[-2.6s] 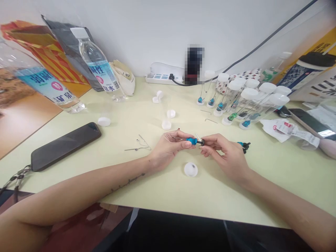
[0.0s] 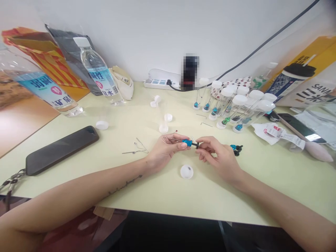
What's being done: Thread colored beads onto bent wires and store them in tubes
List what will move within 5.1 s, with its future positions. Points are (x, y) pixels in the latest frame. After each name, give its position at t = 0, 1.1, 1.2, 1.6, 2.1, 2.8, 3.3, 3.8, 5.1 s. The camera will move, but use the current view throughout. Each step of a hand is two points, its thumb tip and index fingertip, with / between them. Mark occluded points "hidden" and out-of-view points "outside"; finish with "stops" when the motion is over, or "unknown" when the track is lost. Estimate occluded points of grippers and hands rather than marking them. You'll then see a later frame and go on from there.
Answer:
left hand: (188, 145)/(188, 140) (187, 143)/(186, 138) (186, 143)/(187, 138) (185, 141)/(186, 137) (185, 141)/(187, 136) (186, 142)/(188, 141) (187, 143)/(188, 144) (187, 147)/(188, 149) (185, 140)/(186, 145)
right hand: (199, 150)/(196, 143) (198, 152)/(195, 143) (198, 153)/(195, 145) (197, 156)/(192, 149) (199, 150)/(193, 137) (197, 148)/(195, 143) (198, 150)/(195, 146) stops

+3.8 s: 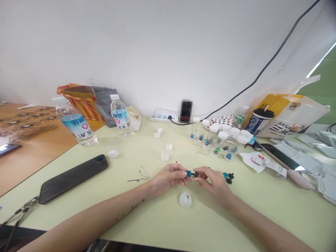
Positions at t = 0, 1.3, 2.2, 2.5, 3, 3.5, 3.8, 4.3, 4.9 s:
left hand: (187, 174)/(188, 176) (185, 167)/(186, 172) stops
right hand: (196, 177)/(193, 173) (202, 175)/(193, 174) (203, 180)/(193, 177) (202, 175)/(192, 170) (199, 174)/(191, 173) (198, 179)/(190, 179) (199, 180)/(191, 179) (202, 175)/(191, 169) (198, 177)/(190, 178)

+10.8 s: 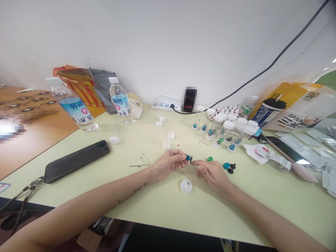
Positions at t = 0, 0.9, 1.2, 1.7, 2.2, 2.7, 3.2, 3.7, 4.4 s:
blue bead on wire with black screw base: (188, 158) (190, 164) (191, 166) (189, 161) (189, 162) (189, 163) (193, 158) (190, 148) (185, 131)
left hand: (187, 157)/(187, 160) (193, 166)/(191, 167) (194, 172)/(191, 166) (193, 166)/(190, 163) (193, 167)/(190, 164) (192, 164)/(192, 164) (186, 156)/(187, 167) (190, 163)/(190, 171) (174, 143)/(166, 130)
right hand: (199, 166)/(191, 166) (195, 168)/(193, 171) (195, 171)/(193, 174) (195, 165)/(192, 173) (195, 162)/(193, 172) (191, 166)/(184, 172) (200, 155)/(192, 160) (196, 159)/(191, 163) (198, 123)/(192, 130)

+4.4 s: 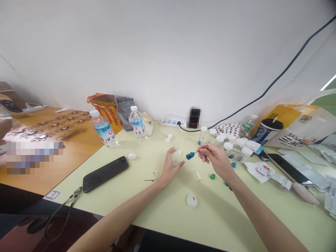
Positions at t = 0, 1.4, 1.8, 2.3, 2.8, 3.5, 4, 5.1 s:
blue bead on wire with black screw base: (192, 155) (186, 158) (186, 160) (182, 167) (181, 166) (181, 167) (183, 169) hidden
clear tube with white base: (175, 157) (180, 163) (181, 164) (184, 164) (181, 161) (181, 161) (183, 164) (188, 163)
small L-shaped wire: (208, 160) (208, 160) (208, 160) (208, 160) (208, 160) (208, 160) hidden (195, 153)
left hand: (182, 160)/(175, 149) (184, 164)/(186, 154) (186, 164)/(187, 154) (188, 168)/(190, 158) (182, 158)/(184, 155) (184, 159)/(184, 155) (184, 161)/(187, 157) (191, 171)/(190, 163)
right hand: (201, 149)/(197, 154) (203, 155)/(192, 156) (199, 151)/(195, 155) (195, 162)/(195, 172) (204, 161)/(204, 162) (219, 161)/(217, 162) unknown

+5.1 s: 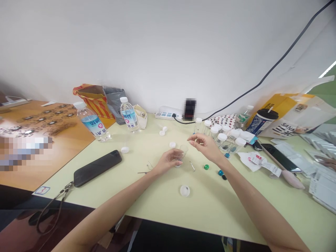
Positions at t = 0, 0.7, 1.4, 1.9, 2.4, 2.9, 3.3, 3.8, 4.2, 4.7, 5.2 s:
blue bead on wire with black screw base: hidden (172, 168) (171, 165) (172, 165) (173, 164) (202, 143) (202, 144) (205, 144) (205, 144) hidden hidden
clear tube with white base: (181, 155) (174, 162) (176, 157) (178, 156) (176, 158) (203, 138) (203, 138) (207, 142) (207, 142) hidden hidden
white tube cap: (172, 144) (180, 145) (187, 145) (185, 148) (181, 147) hidden hidden hidden hidden hidden hidden
clear tube with white base: (165, 126) (165, 126) (165, 126) (165, 126) (165, 126) (165, 126) (165, 126) (164, 126) (168, 131) (178, 140) (179, 140)
left hand: (183, 163)/(183, 155) (180, 161)/(184, 156) (179, 157)/(183, 150) (179, 159)/(183, 151) (178, 158)/(183, 154) (172, 148)/(174, 147) (169, 144)/(172, 141) (162, 121)/(159, 119) unknown

